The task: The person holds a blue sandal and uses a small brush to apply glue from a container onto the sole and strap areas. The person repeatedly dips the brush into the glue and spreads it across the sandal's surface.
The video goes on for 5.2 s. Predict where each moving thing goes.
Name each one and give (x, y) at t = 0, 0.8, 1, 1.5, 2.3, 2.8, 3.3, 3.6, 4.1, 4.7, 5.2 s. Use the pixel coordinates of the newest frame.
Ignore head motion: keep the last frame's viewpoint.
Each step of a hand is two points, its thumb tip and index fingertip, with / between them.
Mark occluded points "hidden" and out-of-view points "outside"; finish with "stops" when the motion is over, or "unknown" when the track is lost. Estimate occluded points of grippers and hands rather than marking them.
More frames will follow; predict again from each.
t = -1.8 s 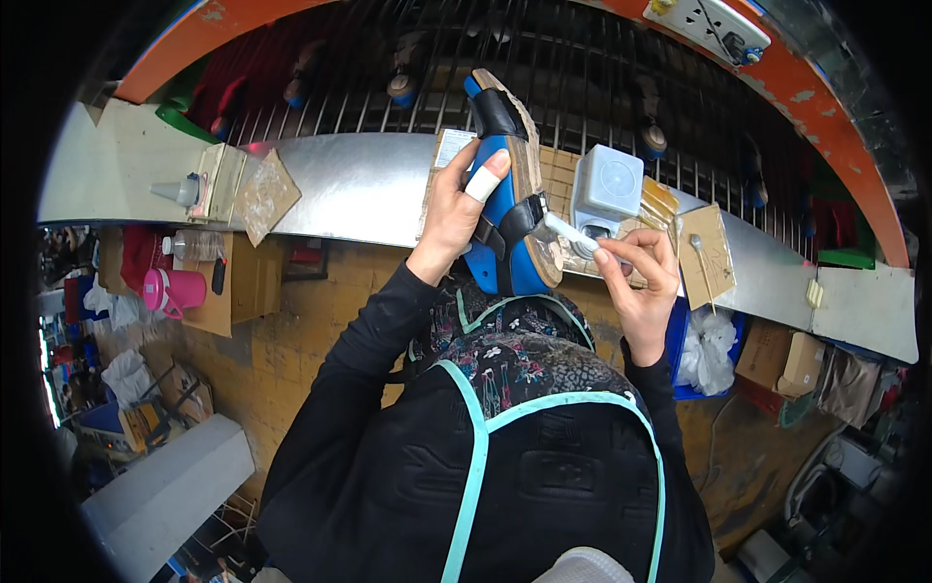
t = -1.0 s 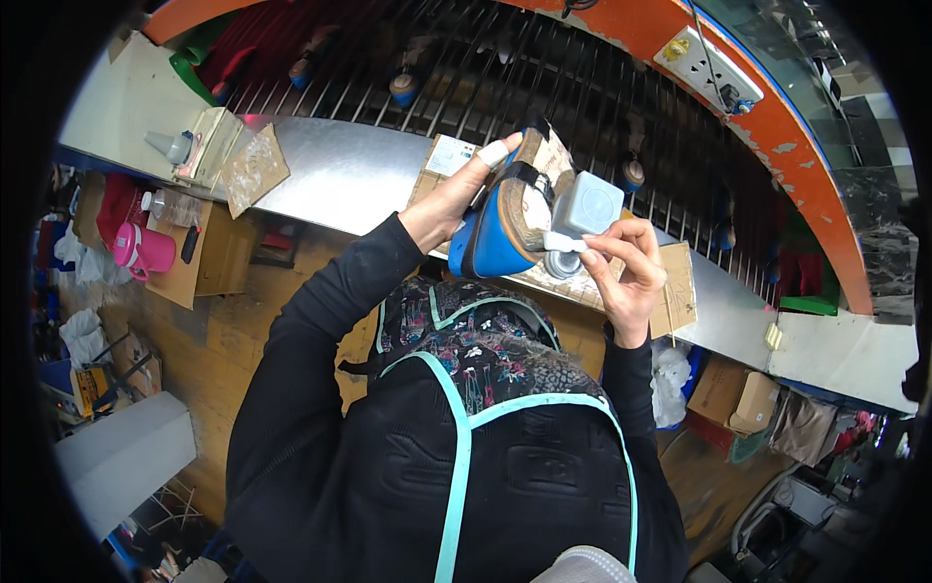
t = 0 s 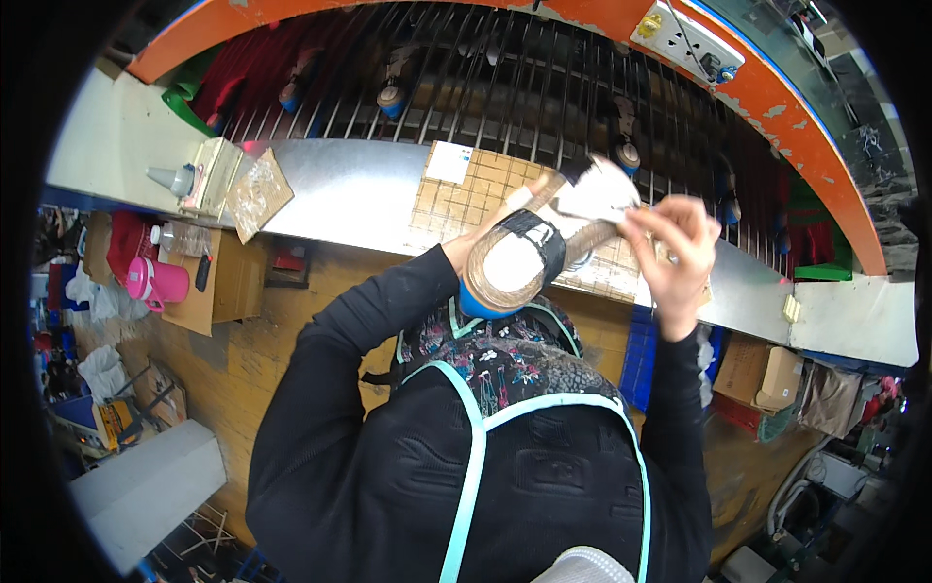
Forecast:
blue sandal with black straps: (542, 238) (509, 160) (487, 141) (491, 82) (513, 122) (515, 108) (517, 91) stops
blue sandal with black straps: (626, 141) (626, 141) (626, 141) (626, 141) hidden hidden (622, 148) (603, 140) (454, 185) (358, 151) (389, 173)
small white glue brush: (604, 213) (559, 197) (583, 198) (568, 158) hidden hidden hidden (657, 156) (603, 291) (592, 269) (590, 270)
left hand: (528, 172)/(572, 212) (463, 137)/(505, 157) (433, 124)/(472, 129) (409, 129)/(436, 116) (479, 120)/(509, 132) (478, 138)/(495, 146) (456, 172)/(473, 185) (511, 166)/(535, 192) (425, 195)/(441, 179) (367, 205)/(337, 117) (422, 202)/(379, 152)
right hand: (624, 228)/(632, 215) (575, 210)/(574, 207) (530, 213)/(554, 208) (494, 180)/(541, 169) (619, 165)/(618, 175) (607, 172)/(613, 178) (616, 138)/(629, 128) (623, 169)/(637, 169) (604, 311)/(604, 310) (601, 279)/(602, 275) (599, 277)/(600, 278)

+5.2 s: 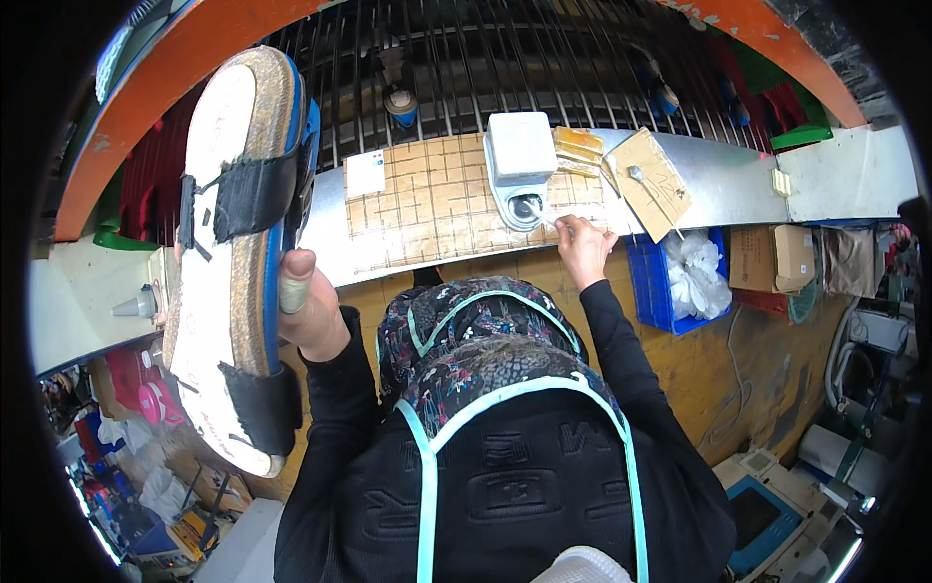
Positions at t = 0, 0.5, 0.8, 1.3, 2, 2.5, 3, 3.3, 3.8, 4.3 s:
blue sandal with black straps: (243, 259) (426, 231) (466, 194) (457, 195) (444, 200) (443, 204) (453, 202) (456, 190) (442, 185) (417, 179)
small white glue brush: (548, 220) (564, 221) (584, 163) (532, 150) (531, 137) (536, 140) (551, 139) (546, 181) (523, 146) (510, 166)
left hand: (299, 259)/(242, 233) (439, 207)/(379, 164) (479, 173)/(425, 140) (461, 185)/(451, 177) (449, 193)/(438, 187) (447, 194)/(437, 184) (463, 187)/(445, 161) (462, 174)/(444, 151) (447, 171)/(440, 159) (419, 162)/(403, 148)
right hand: (560, 224)/(561, 224) (569, 226)/(572, 223) (618, 191)/(627, 177) (554, 179)/(559, 153) (568, 156)/(568, 132) (569, 160)/(571, 136) (584, 165)/(588, 143) (575, 205)/(577, 182) (560, 179)/(565, 148) (549, 182)/(544, 155)

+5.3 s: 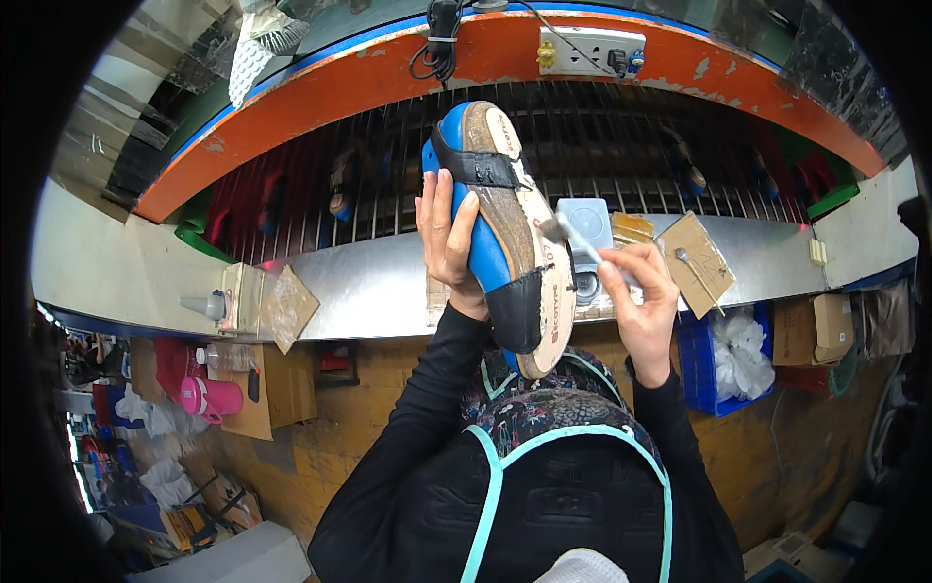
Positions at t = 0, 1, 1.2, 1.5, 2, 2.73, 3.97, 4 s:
blue sandal with black straps: (502, 236) (499, 219) (504, 215) (525, 213) (525, 217) (523, 231) (554, 266) (555, 267)
small white glue brush: (582, 243) (570, 270) (578, 274) (600, 231) (594, 280) (581, 265) (590, 239) (592, 240)
left hand: (510, 219)/(474, 196) (504, 202)/(476, 169) (509, 198)/(479, 163) (525, 195)/(497, 158) (508, 206)/(499, 168) (510, 223)/(496, 184) (557, 344)/(574, 301) (557, 346)/(575, 302)
right hand: (601, 269)/(600, 253) (586, 282)/(585, 262) (591, 288)/(591, 268) (612, 252)/(614, 235) (610, 297)/(609, 280) (591, 276)/(590, 256) (595, 247)/(592, 230) (596, 246)/(593, 230)

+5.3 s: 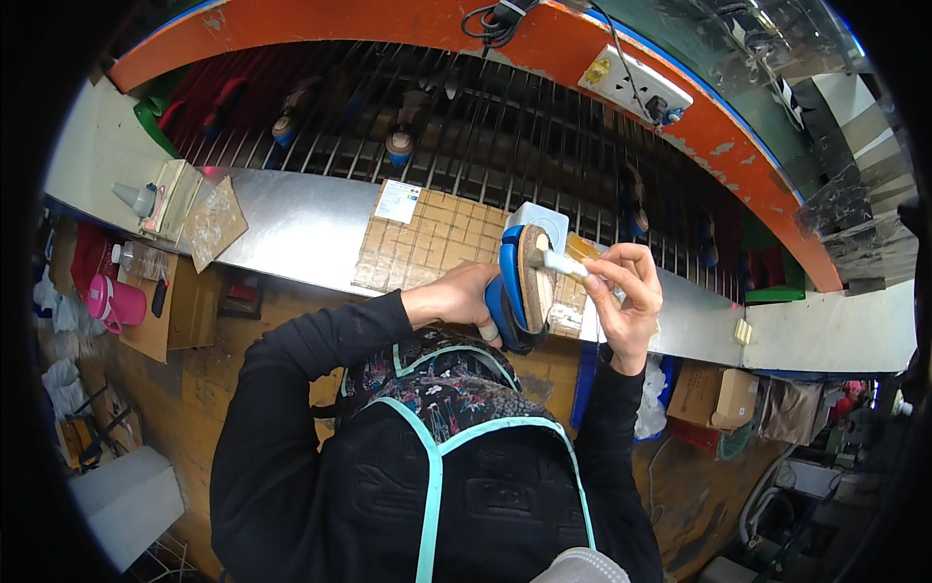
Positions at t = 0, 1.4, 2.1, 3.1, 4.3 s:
blue sandal with black straps: (521, 287) (354, 242) (498, 262) (476, 254) (503, 254)
small white glue brush: (574, 267) (530, 308) (544, 266) (539, 240) (556, 253)
left hand: (487, 341)/(507, 299) (290, 195)/(392, 189) (477, 239)/(503, 250) (473, 226)/(484, 234) (496, 214)/(507, 237)
right hand: (582, 275)/(585, 260) (538, 315)/(537, 320) (551, 285)/(564, 269) (552, 258)/(565, 241) (562, 276)/(577, 262)

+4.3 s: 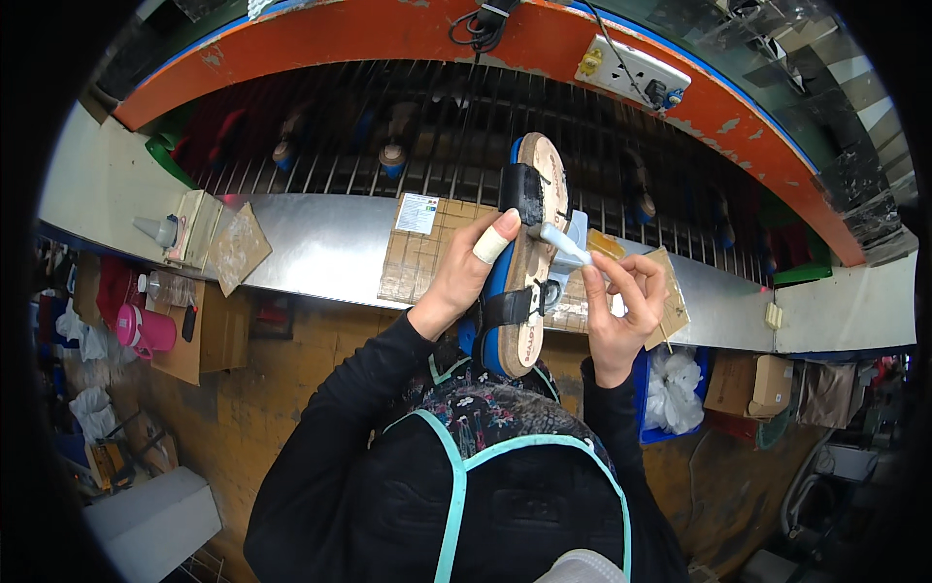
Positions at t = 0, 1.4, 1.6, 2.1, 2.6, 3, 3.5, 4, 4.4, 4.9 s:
blue sandal with black straps: (521, 255) (548, 228) (521, 224) (497, 224) (492, 226) (505, 248) (509, 303) (505, 354) (501, 373) (510, 325)
small white glue brush: (574, 249) (602, 247) (571, 294) (549, 291) (548, 299) (559, 301) (551, 305) (534, 317) (525, 331) (566, 285)
left hand: (509, 216)/(525, 238) (530, 169)/(559, 194) (503, 165)/(531, 189) (488, 176)/(502, 194) (479, 167)/(499, 189) (508, 171)/(534, 189) (531, 251)/(567, 272) (521, 313)/(559, 363) (510, 339)/(553, 357) (520, 259)/(568, 325)
right hand: (582, 271)/(595, 256) (605, 272)/(616, 258) (579, 306)/(584, 291) (565, 312)/(572, 295) (562, 312)/(571, 295) (570, 311)/(577, 296) (562, 311)/(565, 290) (555, 309)/(544, 292) (549, 323)/(534, 305) (584, 290)/(583, 271)

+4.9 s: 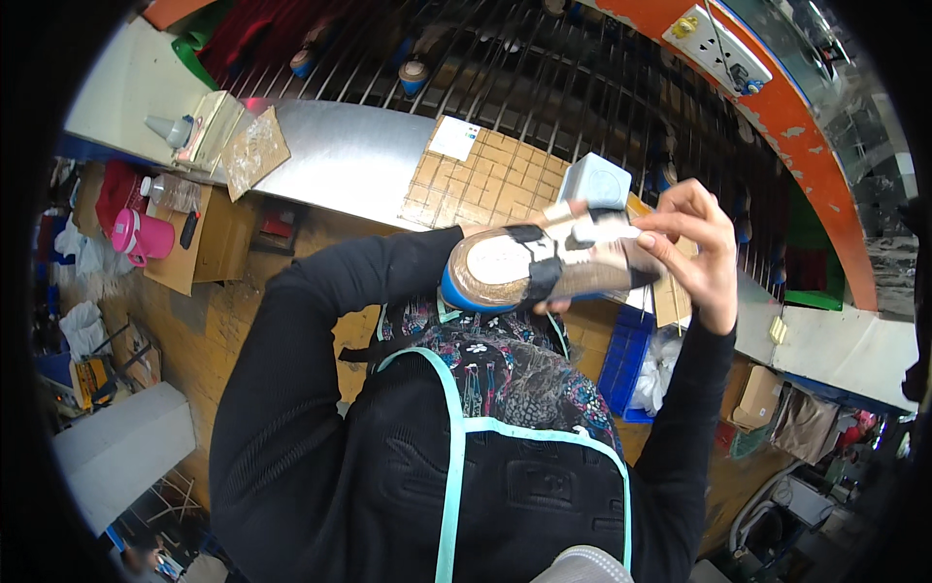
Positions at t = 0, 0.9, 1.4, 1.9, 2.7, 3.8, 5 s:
blue sandal with black straps: (550, 262) (535, 166) (546, 142) (572, 107) (548, 101) (548, 101) hidden
blue sandal with black straps: (666, 160) (666, 160) (666, 160) (666, 160) hidden (444, 171) (443, 204)
small white glue brush: (619, 233) (573, 196) (616, 190) (600, 127) hidden (603, 281) (589, 255)
left hand: (568, 199)/(603, 278) (502, 113)/(532, 142) (485, 102)/(510, 132) (390, 118)/(412, 133) (375, 94)/(390, 103) (490, 216)/(480, 105) (474, 137)/(485, 116)
right hand: (636, 243)/(638, 222) (598, 212)/(602, 200) (566, 178)/(588, 184) (552, 118)/(582, 129) (627, 171)/(657, 168) (604, 290)/(606, 289) (594, 267)/(594, 263)

